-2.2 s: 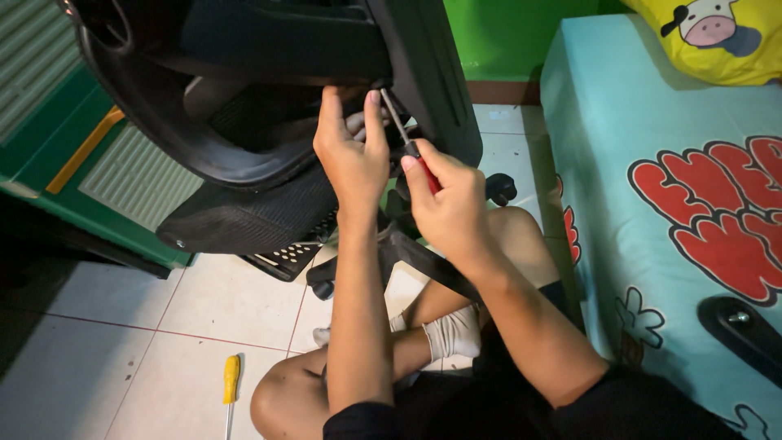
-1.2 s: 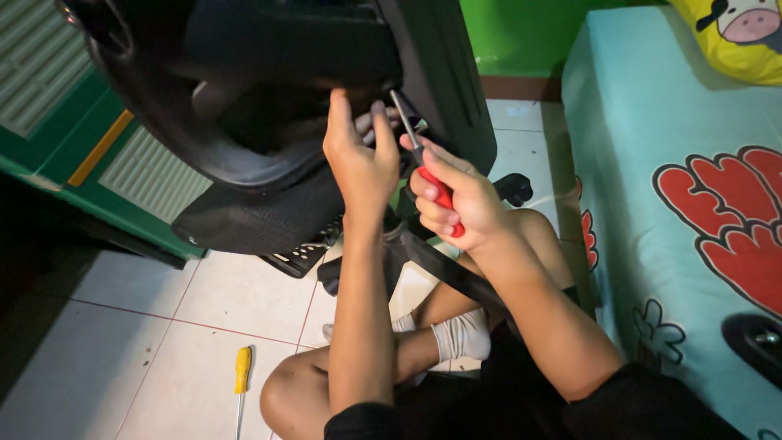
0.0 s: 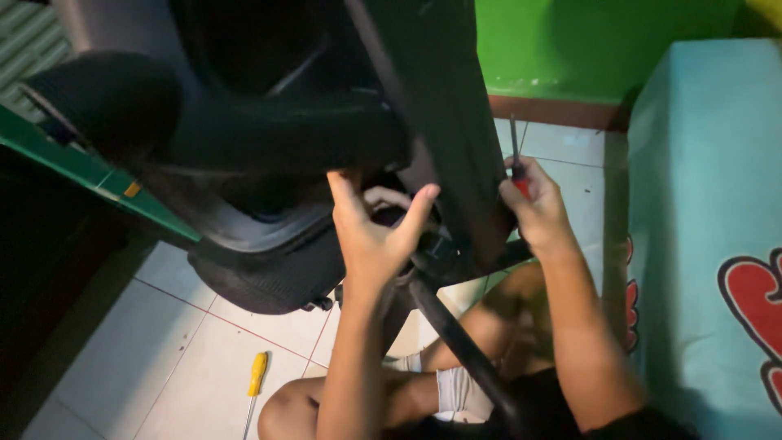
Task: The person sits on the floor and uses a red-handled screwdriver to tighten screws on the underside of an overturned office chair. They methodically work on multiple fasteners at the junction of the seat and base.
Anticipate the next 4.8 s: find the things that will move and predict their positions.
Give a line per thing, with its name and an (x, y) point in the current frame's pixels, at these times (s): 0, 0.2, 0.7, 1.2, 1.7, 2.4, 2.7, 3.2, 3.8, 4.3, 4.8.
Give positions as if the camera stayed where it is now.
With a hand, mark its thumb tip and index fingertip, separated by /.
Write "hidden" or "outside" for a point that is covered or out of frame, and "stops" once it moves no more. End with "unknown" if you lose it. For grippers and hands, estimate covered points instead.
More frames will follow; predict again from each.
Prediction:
red-handled screwdriver: (518, 174) (516, 185) (497, 214) (479, 193) (477, 194) (478, 194) (476, 198) (479, 195) (477, 195) (473, 197) (469, 201)
black office chair: (354, 153) (358, 150) (360, 138) (342, 172) (343, 171) (346, 171) (349, 170) (355, 168) (352, 163) stops
left hand: (429, 191)/(350, 141) (424, 197)/(341, 150) (394, 226)/(362, 196) (352, 254)/(312, 223) (360, 251)/(324, 219) (356, 241)/(322, 217) (363, 242)/(326, 211) (369, 241)/(331, 209) (363, 238)/(333, 206) (367, 233)/(339, 202) (364, 232)/(337, 201)
right hand: (502, 185)/(502, 170) (494, 197)/(502, 176) (471, 235)/(477, 209) (484, 208)/(477, 187) (480, 208)/(472, 183) (473, 206)/(474, 182) (492, 200)/(467, 210) (488, 197)/(471, 202) (475, 207)/(480, 190) (474, 216)/(483, 195) (470, 214)/(474, 198)

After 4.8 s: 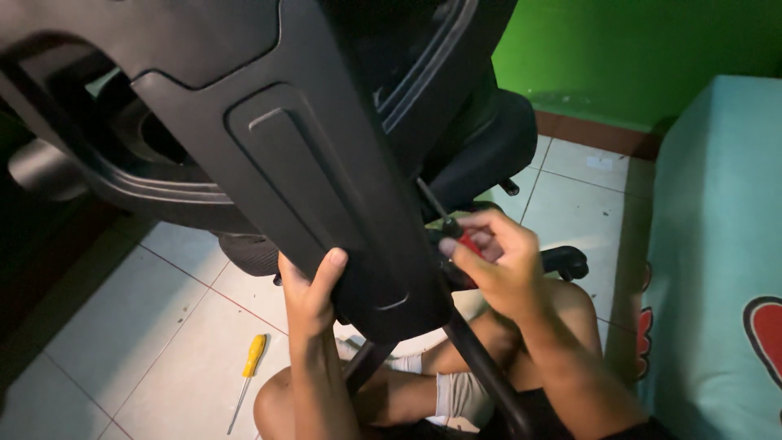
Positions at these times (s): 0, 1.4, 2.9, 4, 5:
left hand: (338, 252)/(318, 215) (339, 253)/(322, 217) (341, 248)/(315, 204) (359, 254)/(296, 206) (362, 255)/(300, 208)
right hand: (454, 243)/(460, 227) (455, 240)/(445, 232) (448, 241)/(437, 231) (442, 250)/(448, 227) (451, 243)/(460, 224)

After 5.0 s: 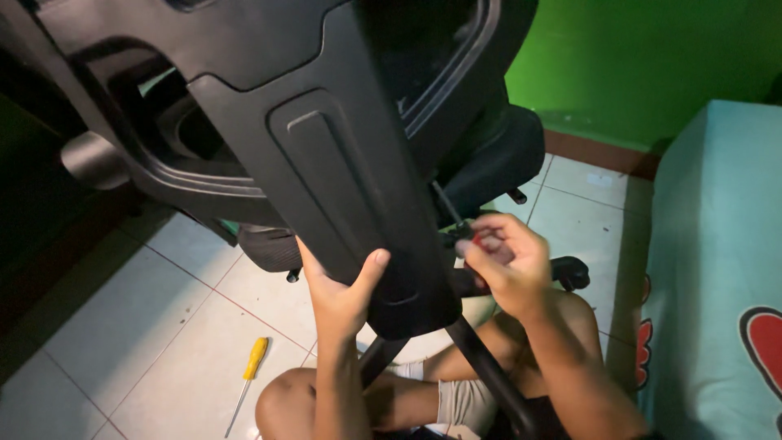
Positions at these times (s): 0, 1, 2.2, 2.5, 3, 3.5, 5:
red-handled screwdriver: (466, 231) (466, 225) (469, 205) (461, 223) (462, 228) stops
left hand: (384, 253)/(325, 207) (379, 249)/(320, 205) (367, 234)/(321, 220) (365, 244)/(312, 218) (369, 252)/(318, 216) (367, 255)/(326, 222) (371, 250)/(330, 214)
right hand: (467, 244)/(476, 227) (464, 241)/(468, 221) (465, 216)/(475, 192) (460, 241)/(459, 219) (468, 242)/(457, 233) (466, 246)/(456, 233) (465, 249)/(476, 222)

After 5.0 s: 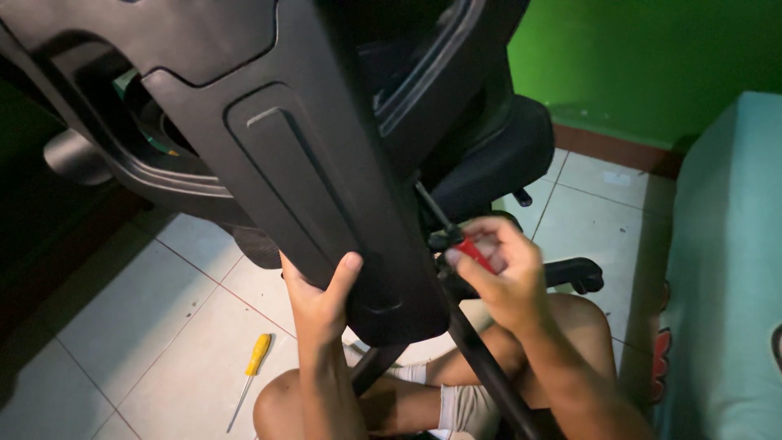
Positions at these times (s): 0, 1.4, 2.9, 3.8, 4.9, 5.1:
red-handled screwdriver: (456, 235) (454, 240) (450, 241) (503, 236) (391, 307) (389, 304)
black office chair: (336, 175) (335, 179) (335, 182) (332, 183) (345, 236) (338, 235)
left hand: (355, 255)/(315, 217) (351, 257)/(313, 217) (349, 259)/(300, 211) (292, 261)/(255, 200) (322, 205)/(318, 209) (318, 210)/(313, 212)
right hand: (456, 256)/(468, 227) (458, 250)/(454, 239) (460, 244)/(458, 247) (469, 264)/(486, 252) (407, 344)/(382, 322) (408, 340)/(382, 318)

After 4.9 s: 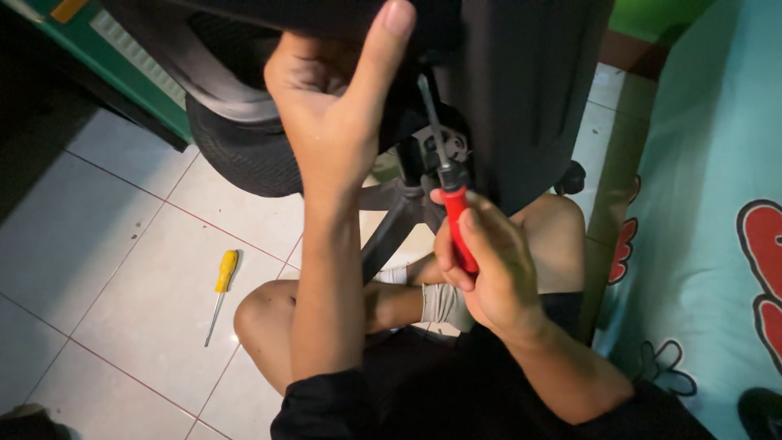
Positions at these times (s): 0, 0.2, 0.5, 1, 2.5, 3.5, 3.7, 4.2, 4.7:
red-handled screwdriver: (451, 177) (450, 172) (445, 168) (444, 167) (465, 143) (536, 88) (526, 87) (530, 77) (548, 62)
black office chair: (422, 67) (416, 64) (414, 62) (408, 63) (421, 51) outside (386, 3) (368, 20) (359, 39)
left hand: (394, 16)/(386, 25) (392, 21)/(381, 28) (382, 21)/(372, 25) (378, 22)/(366, 22) outside (451, 142)/(413, 107) (425, 143)/(401, 125) (409, 161)/(384, 142) (398, 178)/(360, 140)
right hand: (473, 215)/(438, 195) (477, 209)/(439, 191) (465, 210)/(433, 189) (460, 213)/(434, 185) (483, 179)/(443, 189) (550, 112)/(527, 103) (535, 111)/(516, 96) (534, 100)/(530, 77) (574, 68)/(542, 81)

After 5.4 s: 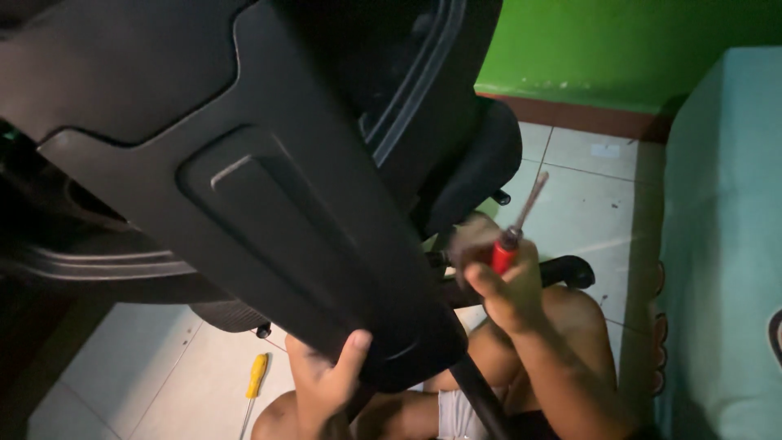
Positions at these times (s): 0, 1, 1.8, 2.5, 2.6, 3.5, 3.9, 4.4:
red-handled screwdriver: (511, 237) (453, 254) (438, 278) (445, 250) (448, 249) (447, 248) (428, 227) outside
black office chair: (324, 208) (323, 222) (310, 221) (303, 188) (299, 186) (257, 188) (241, 206) (231, 211)
left hand: (360, 332)/(348, 307) (359, 340)/(325, 297) (339, 348)/(315, 313) (335, 303)/(318, 272) (330, 307)/(304, 278) (9, 99)/(5, 82) (6, 54)/outside (48, 98)/(21, 99)
right hand: (476, 271)/(463, 258) (423, 271)/(441, 289) (419, 328)/(428, 269) (411, 276)/(405, 268) (413, 271)/(412, 266) (417, 272)/(413, 268) (400, 233)/(416, 243) outside

